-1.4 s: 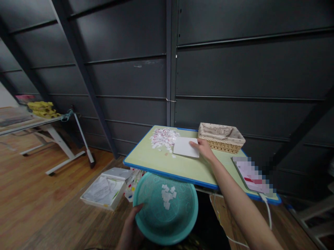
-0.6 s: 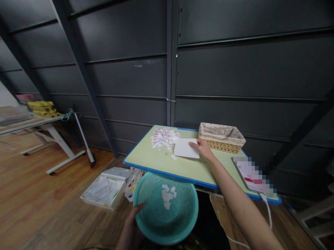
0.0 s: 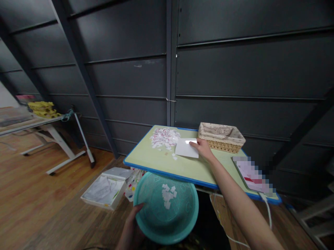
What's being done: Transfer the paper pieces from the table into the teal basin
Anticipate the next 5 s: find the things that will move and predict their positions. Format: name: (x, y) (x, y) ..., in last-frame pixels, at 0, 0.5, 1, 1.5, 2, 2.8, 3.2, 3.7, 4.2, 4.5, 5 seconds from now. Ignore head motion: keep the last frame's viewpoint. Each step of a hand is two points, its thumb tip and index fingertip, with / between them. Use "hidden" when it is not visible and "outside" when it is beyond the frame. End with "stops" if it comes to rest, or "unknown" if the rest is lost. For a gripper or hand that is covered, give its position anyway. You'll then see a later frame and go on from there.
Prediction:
white scraper card: (187, 148) (186, 146) (186, 147) (186, 147) (186, 147) (186, 146) (185, 147) (183, 151) (189, 150) (185, 154) (188, 148)
right hand: (190, 143)/(191, 146) (190, 142)/(191, 146) (190, 143)/(191, 147) (189, 143)/(191, 148) (190, 143)/(193, 148) (190, 142)/(192, 146) (189, 143)/(191, 147) (186, 147)/(188, 151) (191, 147)/(194, 150) (188, 152)/(189, 154) (191, 144)/(193, 146)

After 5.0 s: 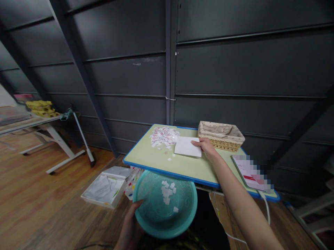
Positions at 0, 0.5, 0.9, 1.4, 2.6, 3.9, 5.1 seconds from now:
white scraper card: (188, 147) (187, 155) (181, 149) (182, 146) (182, 150) (184, 148) (180, 157)
right hand: (190, 142)/(193, 145) (188, 151)/(190, 152) (186, 147)/(186, 148) (186, 144)/(187, 146) (185, 147)/(187, 148) (188, 145)/(188, 146) (183, 153)/(182, 154)

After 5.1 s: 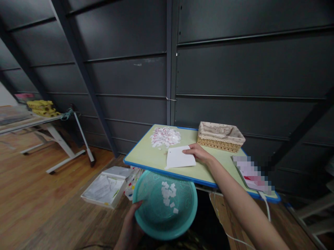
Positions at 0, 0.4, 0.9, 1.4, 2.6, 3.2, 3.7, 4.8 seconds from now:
white scraper card: (181, 157) (181, 153) (180, 146) (169, 143) (182, 143) (184, 145) (181, 145) (187, 145)
left hand: (146, 202)/(147, 194) (146, 202)/(148, 196) (145, 201)/(147, 196) (145, 202)/(145, 195) (146, 203)/(148, 201) (146, 204)/(148, 202) (147, 207)/(147, 202) (148, 207)/(150, 198)
right hand: (183, 154)/(183, 155) (184, 150)/(184, 151) (185, 144)/(185, 146) (172, 141)/(177, 145) (185, 140)/(187, 145) (187, 140)/(188, 144) (185, 141)/(185, 145) (190, 141)/(189, 143)

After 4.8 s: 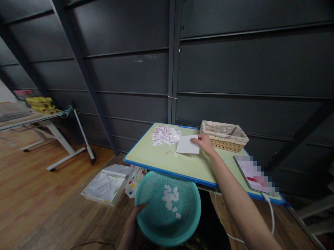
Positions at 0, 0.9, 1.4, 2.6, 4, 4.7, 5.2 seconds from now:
white scraper card: (188, 144) (187, 144) (188, 144) (188, 145) (187, 148) (187, 149) (184, 151)
right hand: (191, 140)/(191, 142) (191, 140)/(191, 142) (192, 140)/(192, 143) (191, 141)/(192, 144) (189, 144)/(189, 146) (188, 145)/(188, 146) (186, 146)/(186, 148)

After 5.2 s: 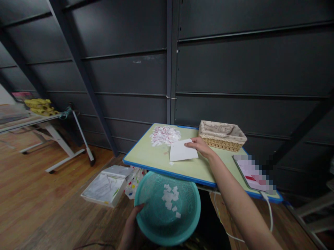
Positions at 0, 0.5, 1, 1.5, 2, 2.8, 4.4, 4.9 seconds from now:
white scraper card: (183, 151) (186, 153) (183, 151) (178, 156) (184, 138) (176, 144) (184, 144) (186, 146)
left hand: (147, 204)/(151, 200) (146, 203)/(151, 200) (145, 202)/(150, 198) (145, 202)/(148, 198) (144, 202)/(145, 195) (144, 202)/(147, 198) (145, 202)/(146, 199) (145, 202)/(148, 201)
right hand: (185, 146)/(185, 148) (187, 148)/(187, 149) (184, 148)/(184, 149) (180, 152)/(179, 154) (188, 137)/(189, 139) (180, 143)/(184, 150) (187, 141)/(188, 145) (189, 141)/(192, 145)

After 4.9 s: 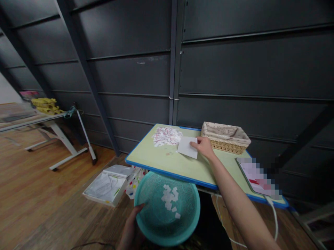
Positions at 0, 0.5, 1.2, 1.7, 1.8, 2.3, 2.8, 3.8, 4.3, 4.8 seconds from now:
white scraper card: (188, 147) (186, 156) (188, 140) (175, 146) (175, 147) (158, 157) (177, 150) (195, 143) (188, 138) (188, 141)
right hand: (192, 143)/(194, 147) (188, 152)/(188, 152) (192, 139)/(193, 143) (180, 147)/(178, 148) (181, 147)/(180, 149) (166, 163)/(160, 160) (184, 159)/(180, 157) (199, 142)/(202, 149) (194, 138)/(194, 140) (193, 140)/(194, 142)

